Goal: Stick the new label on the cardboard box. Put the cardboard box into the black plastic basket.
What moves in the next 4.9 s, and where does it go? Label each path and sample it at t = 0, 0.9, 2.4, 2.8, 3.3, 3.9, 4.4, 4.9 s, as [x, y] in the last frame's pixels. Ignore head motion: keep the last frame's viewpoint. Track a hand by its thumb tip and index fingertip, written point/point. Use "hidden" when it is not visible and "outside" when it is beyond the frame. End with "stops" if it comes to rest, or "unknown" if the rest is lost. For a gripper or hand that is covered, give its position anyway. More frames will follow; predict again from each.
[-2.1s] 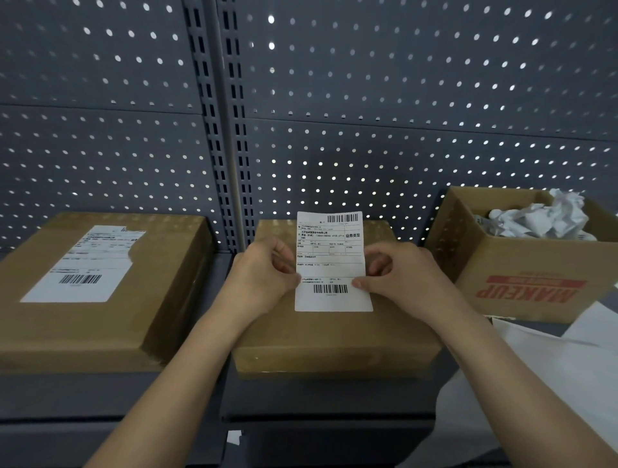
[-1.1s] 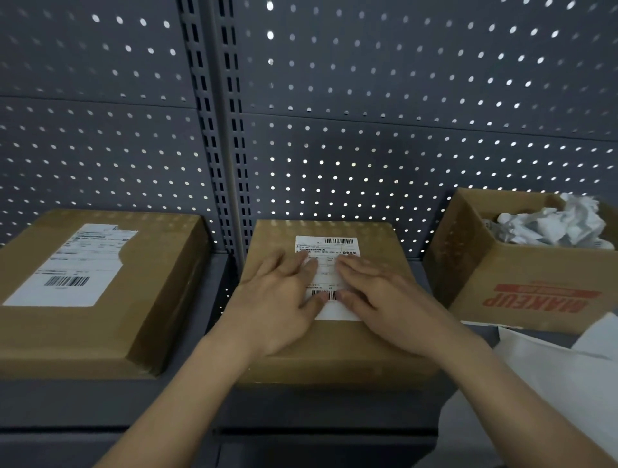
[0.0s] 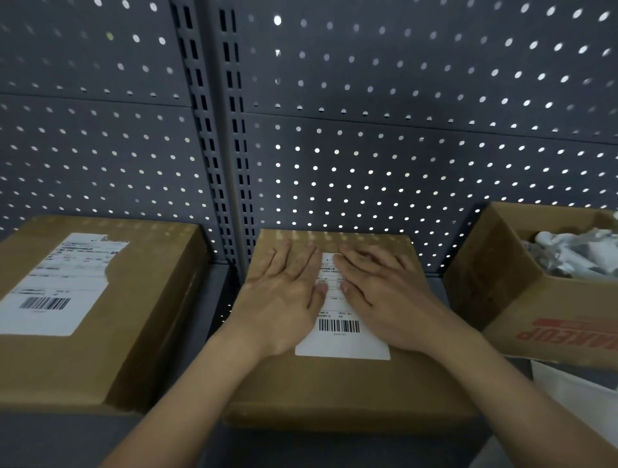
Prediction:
new white shipping label: [334, 303] [334, 303] [334, 303] [334, 303] [334, 303] [333, 305] [327, 355] outside
flat cardboard box with intact label: [343, 317] [343, 317] [343, 317] [343, 317] [338, 319] [334, 323] [326, 372] outside
left hand: [326, 278]/[320, 238] [321, 274]/[317, 236] [321, 333]/[319, 272] [320, 341]/[324, 279] [292, 297]/[247, 261] [267, 301]/[266, 285] [244, 321]/[250, 290] outside
right hand: [347, 279]/[333, 249] [348, 273]/[346, 240] [356, 330]/[339, 281] [355, 340]/[340, 294] [390, 297]/[407, 254] [395, 310]/[396, 290] [432, 390]/[449, 359] unknown

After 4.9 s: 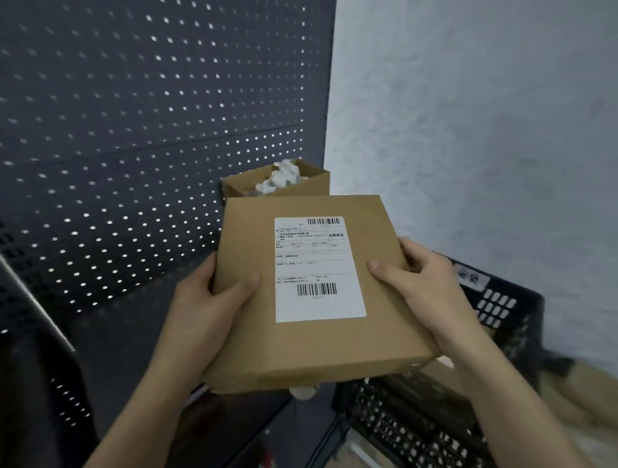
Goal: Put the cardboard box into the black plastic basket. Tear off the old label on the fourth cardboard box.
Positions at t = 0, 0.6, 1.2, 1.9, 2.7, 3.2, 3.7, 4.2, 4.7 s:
new white shipping label: [316, 266] [498, 293] [477, 297] [452, 322] [452, 322] [459, 300] [459, 300] hidden hidden
flat cardboard box with intact label: [315, 285] [499, 302] [473, 303] [452, 324] [451, 324] [457, 293] [457, 293] hidden hidden
left hand: [255, 273]/[251, 257] [449, 278]/[443, 261] [440, 278]/[438, 269] [421, 304]/[415, 293] [421, 303]/[406, 285] [440, 262]/[437, 262] [313, 281]/[302, 275] outside outside
right hand: [374, 259]/[375, 240] [552, 306]/[563, 292] [518, 313]/[530, 309] [486, 333]/[509, 332] [485, 335]/[506, 332] [467, 259]/[462, 259] [354, 261]/[346, 253] [107, 359]/[106, 336] outside

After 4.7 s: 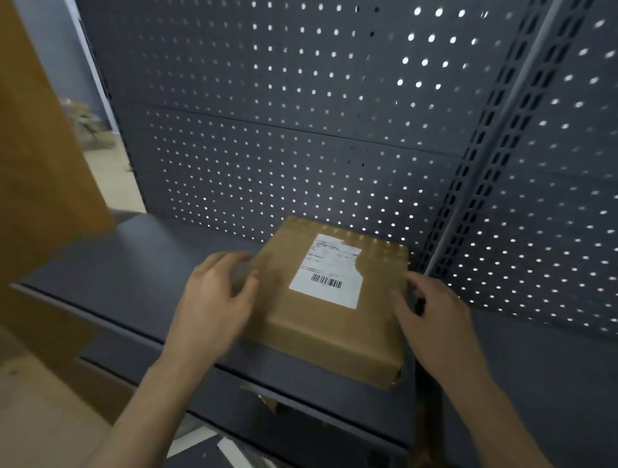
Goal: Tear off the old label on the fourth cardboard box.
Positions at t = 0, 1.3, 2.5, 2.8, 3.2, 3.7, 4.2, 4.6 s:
flat cardboard box with torn label: [326, 294] [439, 331] [543, 360] stops
old torn shipping label: [329, 270] [444, 310] [547, 338] stops
left hand: [252, 274]/[251, 255] [382, 288]/[376, 295] [502, 290]/[491, 268] [508, 292]/[495, 277] [499, 283]/[498, 281] [504, 282]/[498, 279] [497, 285]/[490, 282] [493, 285]/[485, 277]
right hand: [393, 291]/[397, 271] [512, 315]/[504, 308] [596, 300]/[585, 303] [574, 299]/[563, 306] [573, 307]/[567, 309] [576, 307]/[572, 309] [574, 308]/[550, 297] [569, 307]/[564, 310]

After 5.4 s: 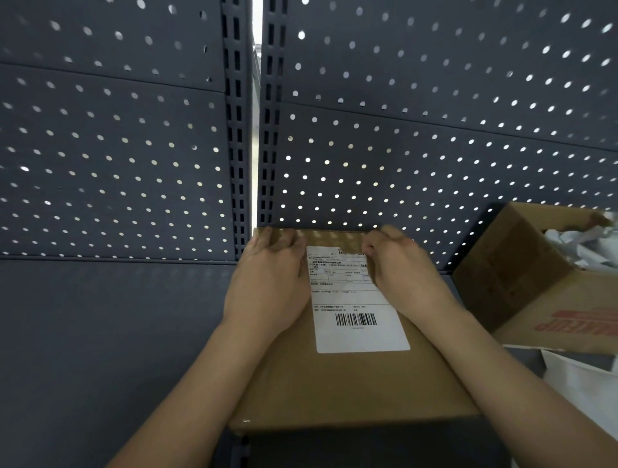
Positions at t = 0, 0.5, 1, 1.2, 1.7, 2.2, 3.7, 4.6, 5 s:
torn white label scraps: hidden hidden hidden hidden hidden hidden [376, 267] [390, 295] [395, 296]
left hand: [297, 253]/[299, 248] [297, 252]/[297, 254] [298, 252]/[300, 246] [298, 253]/[298, 252] [298, 252]/[298, 254] [300, 251]/[301, 247] [305, 255]/[318, 238] [302, 269]/[305, 243] [299, 269]/[303, 244]
right hand: [382, 256]/[371, 258] [382, 247]/[375, 253] [374, 247]/[367, 251] [379, 255]/[369, 247] [363, 250]/[361, 251] [373, 253]/[366, 263] [374, 265]/[373, 219] [405, 280]/[376, 266] [378, 301]/[366, 295]

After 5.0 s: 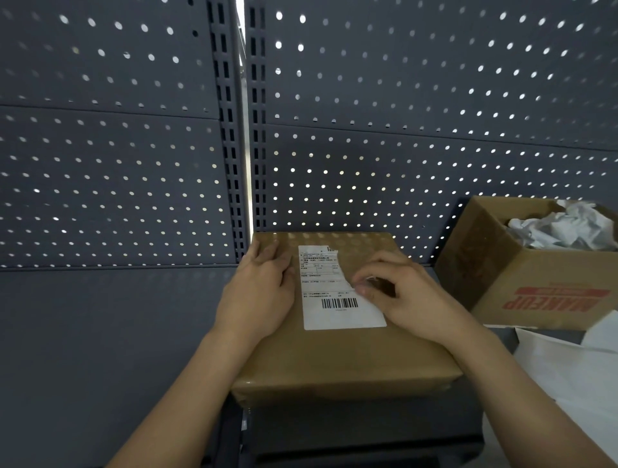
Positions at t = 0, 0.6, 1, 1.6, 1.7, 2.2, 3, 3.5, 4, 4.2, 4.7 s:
torn white label scraps: [372, 282] [373, 268] [364, 285] [373, 267] [375, 264] [366, 243] [393, 282] hidden hidden hidden hidden
right hand: [358, 286]/[348, 282] [373, 263]/[361, 254] [361, 286]/[348, 276] [378, 259]/[370, 267] [379, 256]/[367, 257] [345, 246]/[348, 251] [376, 292]/[377, 300] [377, 289]/[375, 302] [368, 297]/[373, 306] [372, 296]/[374, 305] [365, 296]/[371, 303]

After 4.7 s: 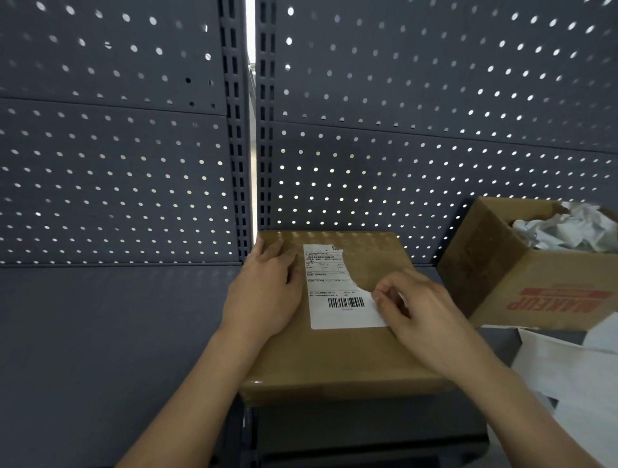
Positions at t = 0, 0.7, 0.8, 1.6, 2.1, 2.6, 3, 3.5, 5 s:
torn white label scraps: hidden hidden hidden [372, 309] [401, 294] [394, 280] [386, 244] hidden hidden
left hand: [298, 260]/[300, 246] [294, 261]/[301, 243] [293, 261]/[301, 243] [290, 261]/[299, 243] [288, 262]/[297, 243] [289, 262]/[297, 241] [289, 262]/[296, 242] [288, 262]/[296, 242] [280, 268]/[295, 241]
right hand: [372, 295]/[378, 303] [371, 296]/[370, 307] [372, 298]/[369, 308] [376, 302]/[378, 313] [379, 275]/[403, 292] [388, 264]/[385, 230] [362, 242]/[359, 248] [347, 243]/[342, 242] [362, 256]/[352, 256]

